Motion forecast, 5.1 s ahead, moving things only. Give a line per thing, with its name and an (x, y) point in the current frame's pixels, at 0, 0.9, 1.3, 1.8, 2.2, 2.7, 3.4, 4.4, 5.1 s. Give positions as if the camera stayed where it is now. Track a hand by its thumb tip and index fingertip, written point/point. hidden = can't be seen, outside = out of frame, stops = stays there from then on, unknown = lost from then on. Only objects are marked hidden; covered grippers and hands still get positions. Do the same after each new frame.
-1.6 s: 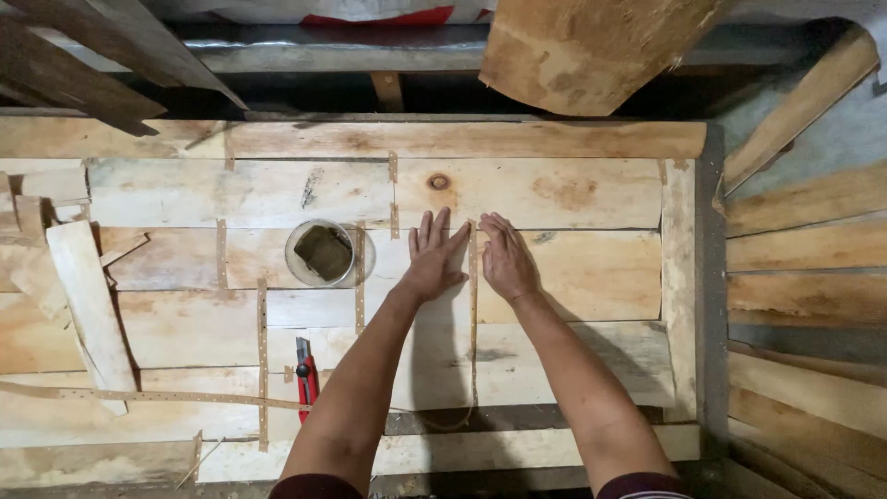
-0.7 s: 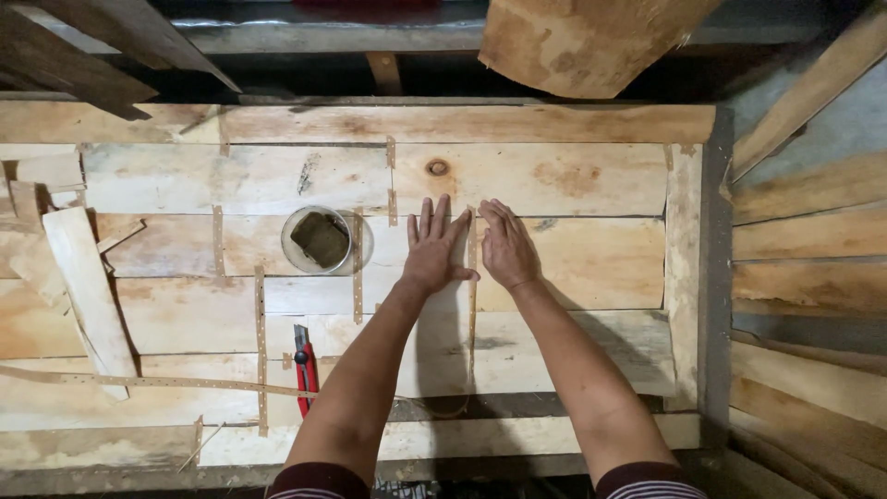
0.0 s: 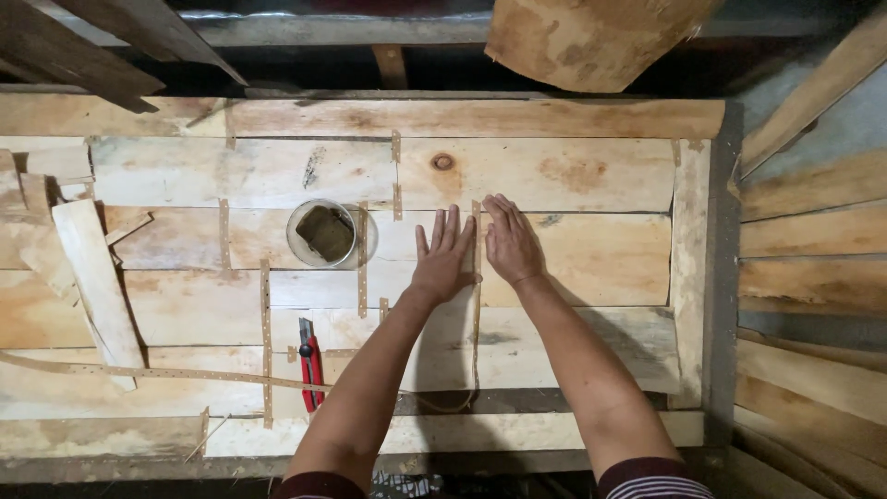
left hand: (480, 282)/(470, 217) (479, 307)/(469, 228) (477, 317)/(470, 230) (487, 292)/(472, 229) (482, 293)/(474, 235) (483, 294)/(476, 236) (482, 294)/(476, 238) (481, 297)/(476, 239) (476, 298)/(473, 239)
right hand: (491, 227)/(487, 200) (490, 227)/(486, 197) (490, 227)/(486, 196) (489, 227)/(485, 194) (488, 224)/(486, 190) (470, 218)/(492, 197) (477, 198)/(498, 194) (470, 207)/(493, 195) (472, 303)/(499, 298)

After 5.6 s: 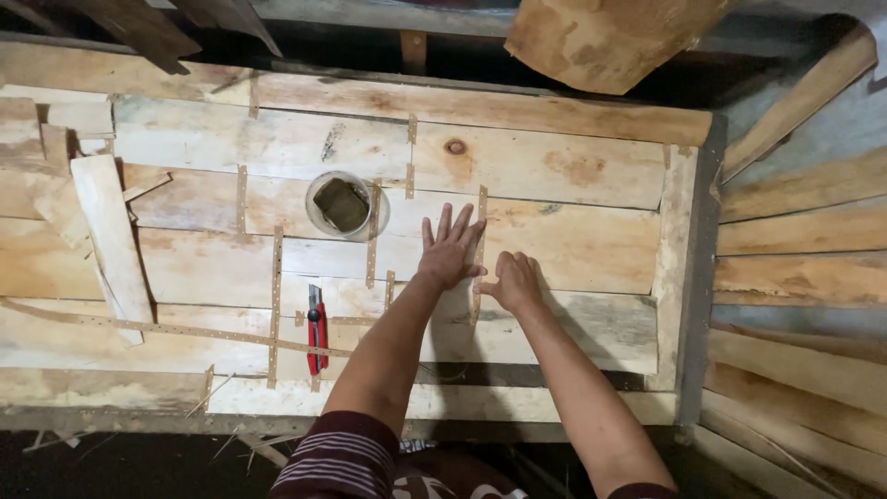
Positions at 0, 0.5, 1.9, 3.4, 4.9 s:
left hand: (482, 276)/(482, 220) (456, 307)/(459, 275) (452, 321)/(462, 286) stops
right hand: (477, 291)/(501, 273) (476, 290)/(502, 268) (477, 285)/(499, 274) (490, 307)/(505, 292) (471, 295)/(503, 272)

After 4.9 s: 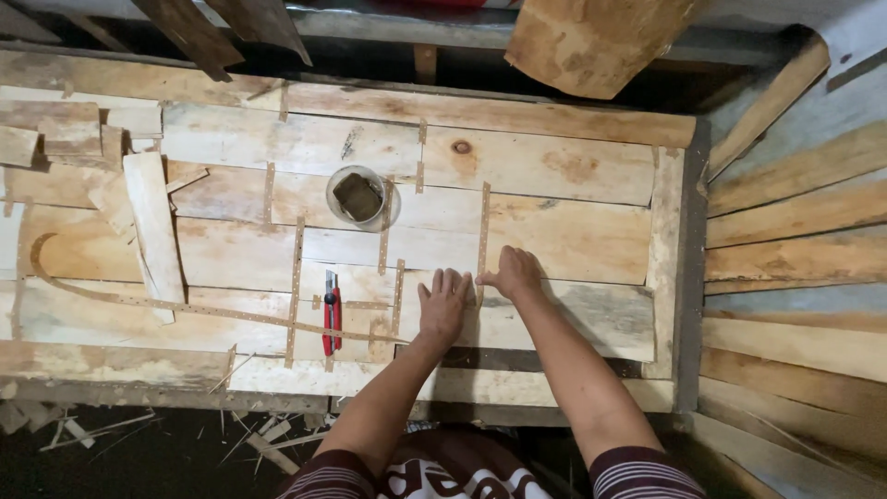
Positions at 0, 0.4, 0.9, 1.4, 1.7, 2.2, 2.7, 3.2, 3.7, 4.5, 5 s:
long brown paper tape strip: (284, 322) (286, 322) (285, 324) (284, 317) (276, 318) (273, 319) (269, 316) (252, 311) (237, 314) stops
left hand: (456, 304)/(467, 272) (483, 312)/(471, 310) (491, 318)/(487, 322) (504, 345)/(497, 340) (469, 314)/(460, 316) (456, 309)/(453, 311) (444, 305)/(440, 306) (392, 276)/(394, 286) (352, 213)/(356, 230) (353, 217)/(358, 232) (363, 240)/(369, 244)
right hand: (476, 282)/(507, 263) (478, 283)/(507, 262) (478, 283)/(507, 262) (478, 283)/(508, 259) (483, 289)/(506, 261) (496, 283)/(507, 271) (450, 286)/(453, 283) (411, 242)/(419, 227) (384, 199)/(398, 186) (361, 203)/(394, 183) (371, 190)/(397, 184)

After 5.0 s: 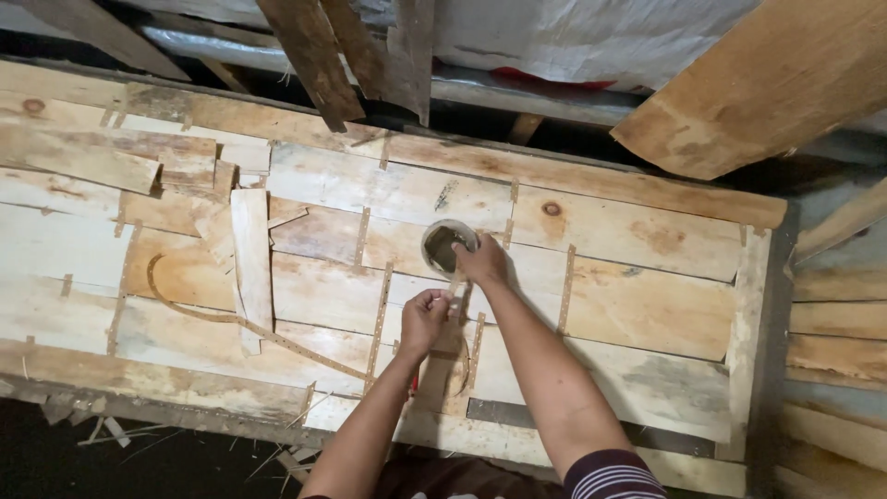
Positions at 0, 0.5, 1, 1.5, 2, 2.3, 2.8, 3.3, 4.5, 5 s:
long brown paper tape strip: (324, 360) (323, 368) (311, 376) (310, 377) (310, 379) (308, 378) (308, 375) (310, 377) (302, 374) (303, 374)
left hand: (447, 297)/(451, 301) (491, 310)/(492, 315) (503, 312)/(504, 326) (501, 312)/(504, 325) (502, 313)/(504, 326) (503, 313)/(506, 327) (503, 313)/(504, 327) (509, 316)/(507, 326) (469, 323)/(474, 325) (441, 315)/(445, 312)
right hand: (453, 246)/(475, 241) (543, 262)/(537, 261) (511, 280)/(519, 279) (506, 280)/(519, 282) (505, 281)/(519, 283) (505, 282)/(521, 283) (504, 287)/(522, 284) (504, 291)/(523, 283) (502, 281)/(521, 277) (458, 252)/(469, 245)

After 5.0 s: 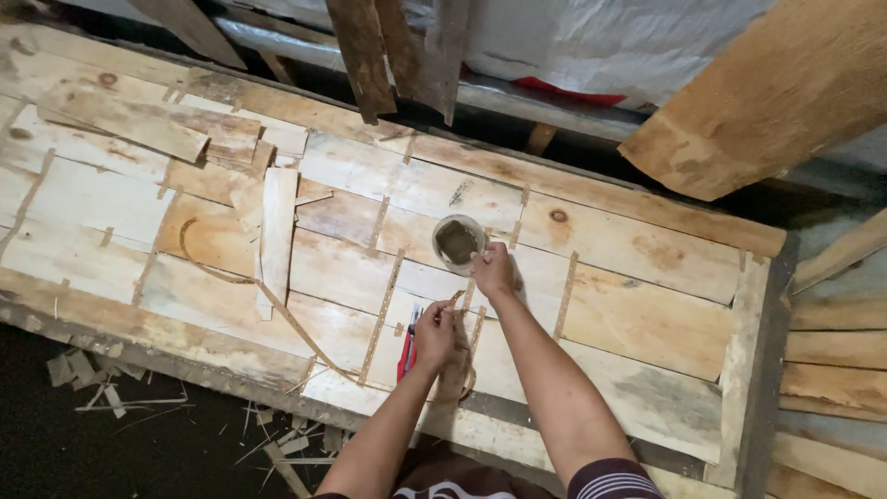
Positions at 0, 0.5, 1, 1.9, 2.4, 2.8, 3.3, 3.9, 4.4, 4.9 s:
long brown paper tape strip: (313, 345) (302, 346) (306, 345) (319, 351) (304, 340) (301, 336) (299, 330) (290, 327) (289, 318) (286, 318)
clear plastic tub with sponge: (459, 241) (502, 285) (504, 286) (502, 284) (501, 284) (521, 285) stops
left hand: (449, 309)/(453, 307) (469, 308)/(471, 309) (491, 307)/(489, 305) (491, 298)/(468, 283) (491, 305)/(475, 282) (450, 308)/(454, 309) (410, 250)/(411, 253) (423, 242)/(422, 247) (424, 233)/(423, 240) (423, 235)/(421, 248)
right hand: (471, 254)/(483, 250) (522, 300)/(535, 294) (511, 299)/(515, 296) (499, 288)/(530, 265) (499, 289)/(532, 278) (535, 273)/(548, 278) (475, 228)/(480, 221) (430, 220)/(442, 218) (429, 207)/(444, 209) (433, 209)/(446, 209)

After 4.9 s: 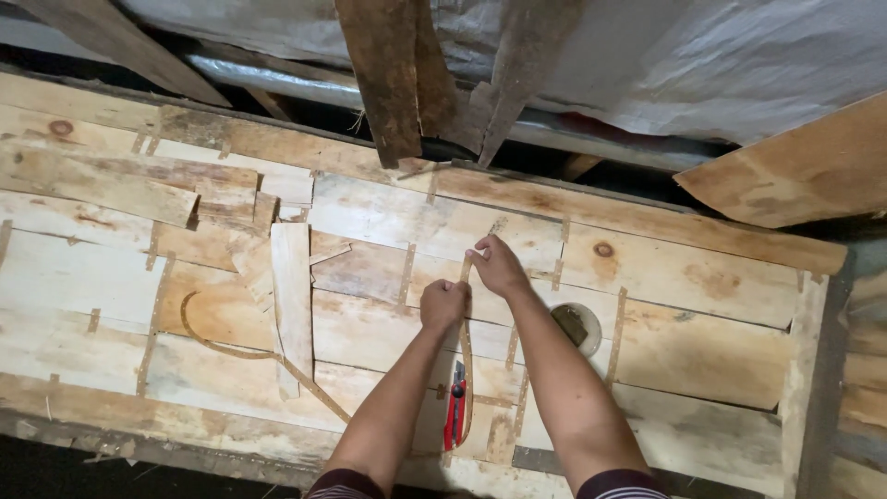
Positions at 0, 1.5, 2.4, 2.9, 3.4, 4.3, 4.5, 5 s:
left hand: (464, 286)/(462, 299) (465, 287)/(462, 298) (471, 285)/(464, 294) (493, 302)/(488, 303) (454, 292)/(449, 298) (475, 325)/(477, 326) (490, 342)/(493, 342) (402, 328)/(409, 332)
right hand: (468, 251)/(481, 248) (466, 254)/(482, 252) (462, 266)/(483, 248) (463, 269)/(487, 247) (463, 258)/(484, 250) (483, 324)/(481, 319) (506, 327)/(506, 326) (488, 365)/(489, 358)

